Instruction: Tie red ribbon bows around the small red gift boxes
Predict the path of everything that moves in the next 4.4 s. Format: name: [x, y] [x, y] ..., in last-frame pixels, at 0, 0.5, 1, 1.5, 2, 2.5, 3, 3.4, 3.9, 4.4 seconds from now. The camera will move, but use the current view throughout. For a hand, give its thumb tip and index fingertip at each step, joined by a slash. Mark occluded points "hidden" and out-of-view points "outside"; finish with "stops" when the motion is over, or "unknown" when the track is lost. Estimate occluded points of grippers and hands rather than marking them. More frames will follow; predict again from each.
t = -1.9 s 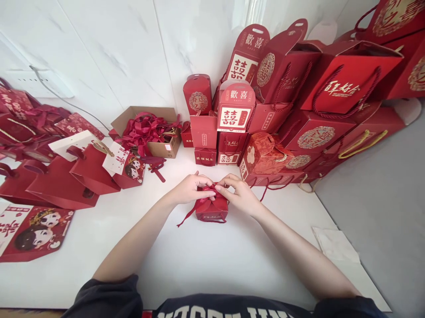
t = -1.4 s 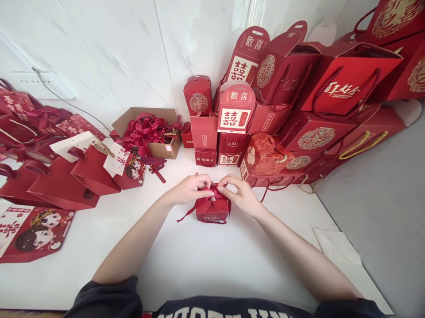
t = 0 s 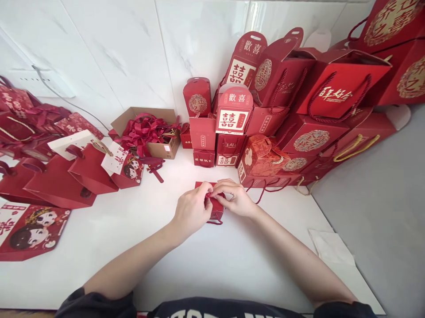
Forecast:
left hand: [205, 201]/[211, 194] [211, 199]/[209, 195] [206, 198]/[214, 189] [205, 193]/[209, 195] [206, 203]/[211, 205] [206, 198]/[210, 201] [207, 202]/[210, 205] [206, 198]/[198, 197] [199, 194]/[195, 200] [190, 200]/[201, 212]
right hand: [215, 197]/[211, 199] [215, 196]/[210, 198] [216, 197]/[211, 197] [216, 189]/[213, 192] [212, 197]/[211, 198] [217, 195]/[215, 196] [211, 199]/[209, 197] [212, 196]/[212, 198] [222, 194]/[220, 197] [223, 186]/[220, 188]

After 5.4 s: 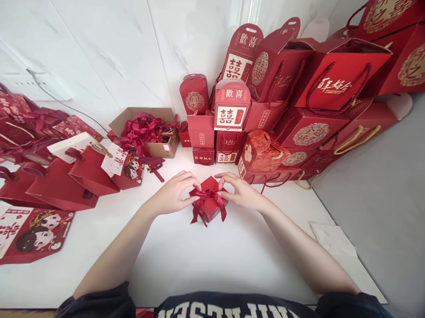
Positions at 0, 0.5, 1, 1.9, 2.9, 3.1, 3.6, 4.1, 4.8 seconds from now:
left hand: [199, 196]/[201, 193] [202, 194]/[202, 193] [212, 195]/[208, 197] [195, 202]/[200, 204] [199, 202]/[196, 197] [198, 201]/[195, 201] [201, 197]/[192, 204] [200, 200]/[199, 195] [200, 202]/[198, 192]

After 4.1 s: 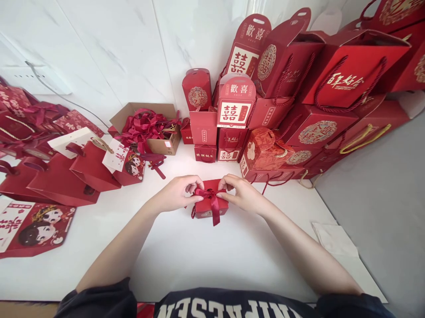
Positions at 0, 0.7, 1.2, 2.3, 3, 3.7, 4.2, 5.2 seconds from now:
small red gift box: [211, 201] [211, 201] [210, 201] [203, 202] [207, 204] [202, 204] stops
red satin ribbon: [211, 193] [211, 193] [210, 194] [204, 198] [202, 198] [206, 202] [203, 204] [203, 200]
left hand: [202, 198]/[201, 192] [202, 199]/[199, 189] [204, 199]/[196, 201] [206, 192]/[189, 196] [199, 187]/[187, 195] [207, 194]/[189, 196] [206, 201]/[186, 202] [207, 201]/[195, 201]
right hand: [220, 194]/[222, 193] [224, 192]/[218, 192] [224, 192]/[219, 191] [220, 225]/[220, 234] [179, 214]/[181, 204] [215, 243]/[215, 244] [210, 190]/[211, 191] [213, 195]/[210, 193]

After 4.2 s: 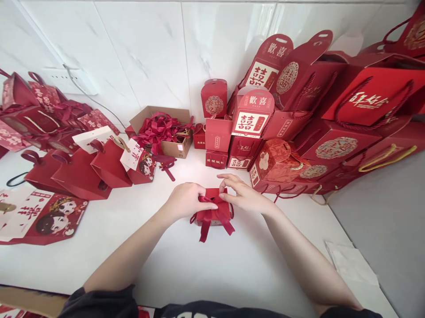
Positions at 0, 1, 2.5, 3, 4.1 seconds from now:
red satin ribbon: [214, 208] [215, 204] [214, 204] [213, 203] [216, 200]
left hand: [218, 206]/[197, 205] [218, 206]/[206, 205] [213, 206]/[194, 202] [210, 209]/[194, 203] [207, 199]/[197, 201]
right hand: [222, 195]/[222, 196] [225, 201]/[222, 198] [222, 205]/[221, 205] [220, 202]/[223, 209] [226, 195]/[228, 203]

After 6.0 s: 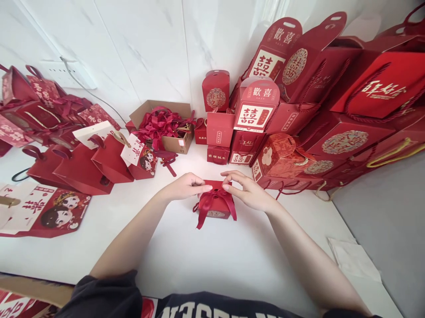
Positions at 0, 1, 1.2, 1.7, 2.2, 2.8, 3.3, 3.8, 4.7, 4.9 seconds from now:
red satin ribbon: [216, 193] [214, 194] [217, 195] [218, 196] [223, 192] [203, 196] [218, 191] stops
left hand: [213, 189]/[202, 199] [217, 190]/[202, 193] [219, 192]/[202, 193] [220, 195]/[202, 193] [219, 191]/[200, 191] [212, 179]/[200, 190] [216, 186]/[202, 191] [218, 185]/[203, 191] [222, 192]/[205, 190] [221, 195]/[201, 191]
right hand: [225, 186]/[225, 188] [222, 189]/[227, 198] [222, 187]/[226, 197] [220, 184]/[227, 193] [225, 182]/[225, 193] [209, 206]/[207, 205] [193, 216]/[193, 215] [230, 241]/[224, 246] [218, 206]/[224, 187] [219, 208]/[225, 188]

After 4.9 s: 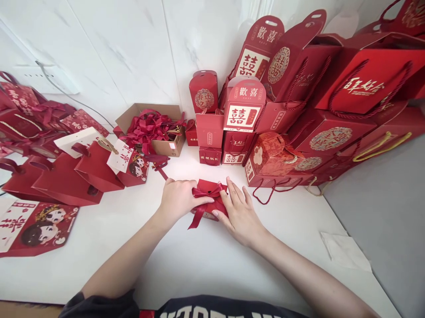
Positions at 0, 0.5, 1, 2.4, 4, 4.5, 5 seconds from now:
small red gift box: [209, 201] [208, 201] [212, 202] [87, 224] [70, 211] stops
red satin ribbon: [209, 195] [210, 196] [211, 195] [76, 211] [49, 209] stops
red gift box with gold lettering and cord handles: [367, 78] [367, 78] [367, 78] [367, 78] [371, 66] [406, 46] hidden
red satin ribbon: hidden hidden hidden hidden [136, 122] [134, 118] [127, 105]
left hand: [214, 198]/[194, 196] [210, 192]/[190, 198] [203, 187]/[193, 196] [93, 211]/[66, 203] [145, 124]/[137, 124] unknown
right hand: [213, 212]/[218, 191] [214, 209]/[220, 189] [224, 207]/[223, 191] [282, 187]/[279, 189] [329, 75]/[420, 30] [358, 64]/outside unknown

